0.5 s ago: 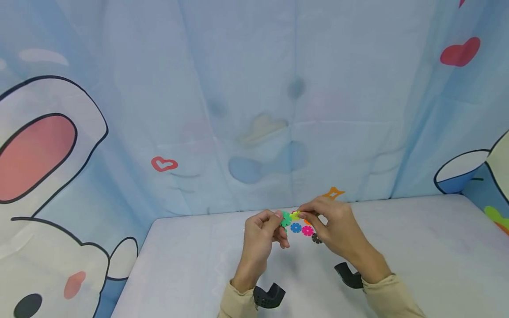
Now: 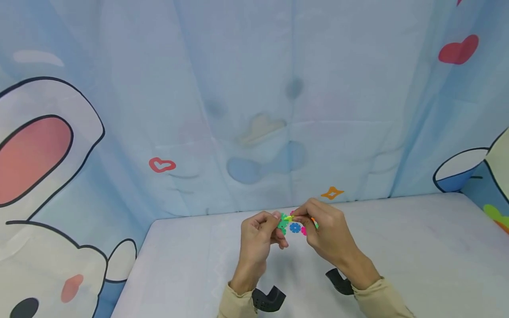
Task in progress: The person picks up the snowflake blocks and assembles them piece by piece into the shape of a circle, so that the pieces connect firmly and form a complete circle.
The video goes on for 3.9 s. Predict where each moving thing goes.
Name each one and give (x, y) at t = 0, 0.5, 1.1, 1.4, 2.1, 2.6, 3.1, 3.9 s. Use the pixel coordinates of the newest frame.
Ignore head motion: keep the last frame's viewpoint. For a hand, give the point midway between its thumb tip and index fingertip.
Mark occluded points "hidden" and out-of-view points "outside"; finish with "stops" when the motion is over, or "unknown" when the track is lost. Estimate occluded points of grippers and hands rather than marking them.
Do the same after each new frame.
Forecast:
brown snowflake block: (317, 238) (317, 238) (316, 237) (316, 241) (310, 204) (308, 207) (306, 208) (300, 209)
right hand: (308, 216) (314, 208) (328, 234) (329, 238) (325, 203) (321, 207) stops

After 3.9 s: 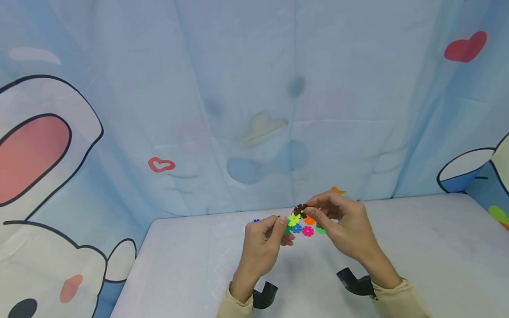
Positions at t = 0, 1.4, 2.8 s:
green snowflake block: (288, 226) (289, 241) (298, 247)
yellow snowflake block: (294, 219) (287, 229) (295, 234)
brown snowflake block: (301, 210) (288, 218) (295, 223)
lime green snowflake block: (321, 230) (323, 231) (302, 213)
right hand: (319, 208) (334, 231) (317, 210)

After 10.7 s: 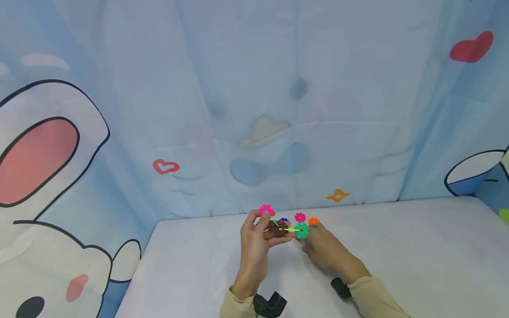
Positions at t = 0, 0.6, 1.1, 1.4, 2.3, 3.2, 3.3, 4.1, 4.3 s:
green snowflake block: (301, 231) (316, 240) (327, 258) (328, 263) (322, 273) (321, 274) (322, 268) (285, 239) (276, 236)
yellow snowflake block: (291, 230) (304, 238) (314, 253) (314, 256) (310, 264) (308, 265) (310, 260) (273, 236) (265, 233)
brown snowflake block: (281, 229) (293, 235) (301, 248) (302, 250) (298, 255) (298, 257) (298, 254) (262, 234) (255, 231)
lime green snowflake block: (274, 221) (285, 226) (296, 236) (297, 237) (296, 242) (295, 244) (293, 241) (256, 224) (248, 221)
pink snowflake block: (266, 211) (279, 216) (293, 223) (296, 225) (297, 229) (297, 232) (293, 229) (254, 214) (247, 211)
light blue snowflake block: hidden hidden (308, 210) (303, 214) (303, 218) (296, 222) (295, 218) (254, 203) (246, 201)
left hand: (284, 212) (294, 216) (306, 222) (309, 224) (309, 227) (308, 229) (303, 228) (266, 213) (260, 212)
right hand: (313, 240) (315, 241) (321, 207) (319, 210) (318, 212) (310, 216) (309, 212) (299, 251) (303, 244)

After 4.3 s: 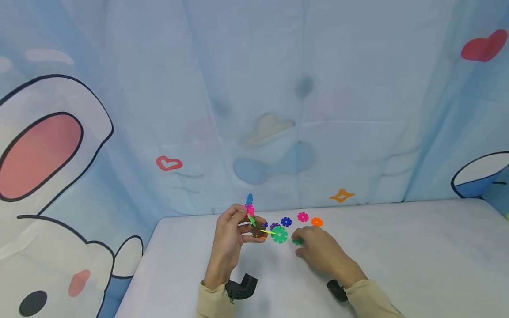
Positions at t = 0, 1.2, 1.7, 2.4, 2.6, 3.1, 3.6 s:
green snowflake block: (279, 235) (303, 258) (312, 274) (305, 276) (304, 277) (309, 275) (261, 253)
yellow snowflake block: (268, 232) (291, 251) (300, 264) (295, 267) (295, 269) (297, 266) (252, 245)
brown snowflake block: (258, 230) (280, 244) (290, 255) (285, 258) (284, 259) (286, 258) (244, 238)
lime green snowflake block: (251, 220) (276, 232) (288, 242) (284, 246) (283, 248) (284, 247) (243, 228)
pink snowflake block: (250, 210) (276, 220) (288, 229) (287, 235) (286, 235) (285, 234) (243, 217)
light blue snowflake block: (250, 200) (279, 209) (294, 220) (292, 225) (292, 226) (288, 224) (247, 208)
green snowflake block: (298, 241) (303, 207) (304, 209) (300, 217) (301, 218) (296, 216) (253, 200)
left hand: (263, 211) (289, 218) (303, 228) (302, 231) (302, 231) (300, 224) (258, 208)
right hand: (306, 244) (317, 203) (320, 202) (315, 211) (314, 211) (312, 206) (305, 219)

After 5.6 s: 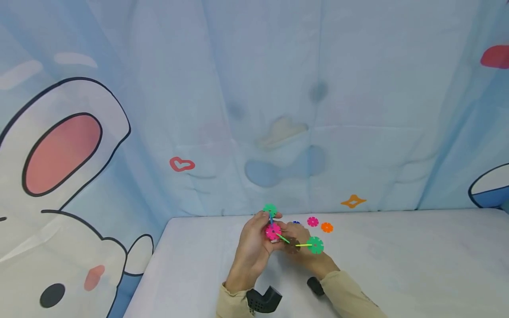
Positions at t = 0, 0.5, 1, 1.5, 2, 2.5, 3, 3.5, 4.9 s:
green snowflake block: (315, 245) (317, 252) (320, 269) (317, 277) (311, 279) (293, 265) (292, 256) (295, 261) (305, 263)
yellow snowflake block: (303, 246) (305, 251) (307, 265) (304, 270) (299, 272) (281, 260) (280, 254) (282, 259) (292, 261)
brown snowflake block: (292, 246) (293, 249) (294, 260) (291, 263) (287, 265) (270, 256) (269, 253) (271, 256) (280, 259)
lime green snowflake block: (283, 238) (285, 240) (287, 249) (285, 251) (283, 254) (263, 246) (261, 243) (265, 247) (272, 249)
pink snowflake block: (274, 231) (277, 231) (283, 237) (282, 240) (281, 241) (261, 234) (256, 235) (260, 236) (266, 239)
light blue snowflake block: (271, 220) (275, 219) (282, 226) (283, 227) (282, 230) (260, 224) (255, 224) (259, 226) (265, 228)
green snowflake block: (270, 210) (275, 210) (285, 214) (286, 216) (285, 218) (263, 213) (256, 214) (262, 214) (266, 217)
white snowflake block: hidden (300, 207) (298, 207) (298, 211) (294, 215) (272, 205) (262, 203) (269, 206) (272, 207)
left hand: (288, 212) (290, 213) (298, 216) (297, 216) (298, 218) (275, 214) (270, 214) (275, 216) (278, 215)
right hand: (294, 237) (315, 207) (316, 209) (315, 209) (313, 212) (302, 208) (288, 234) (288, 243) unknown

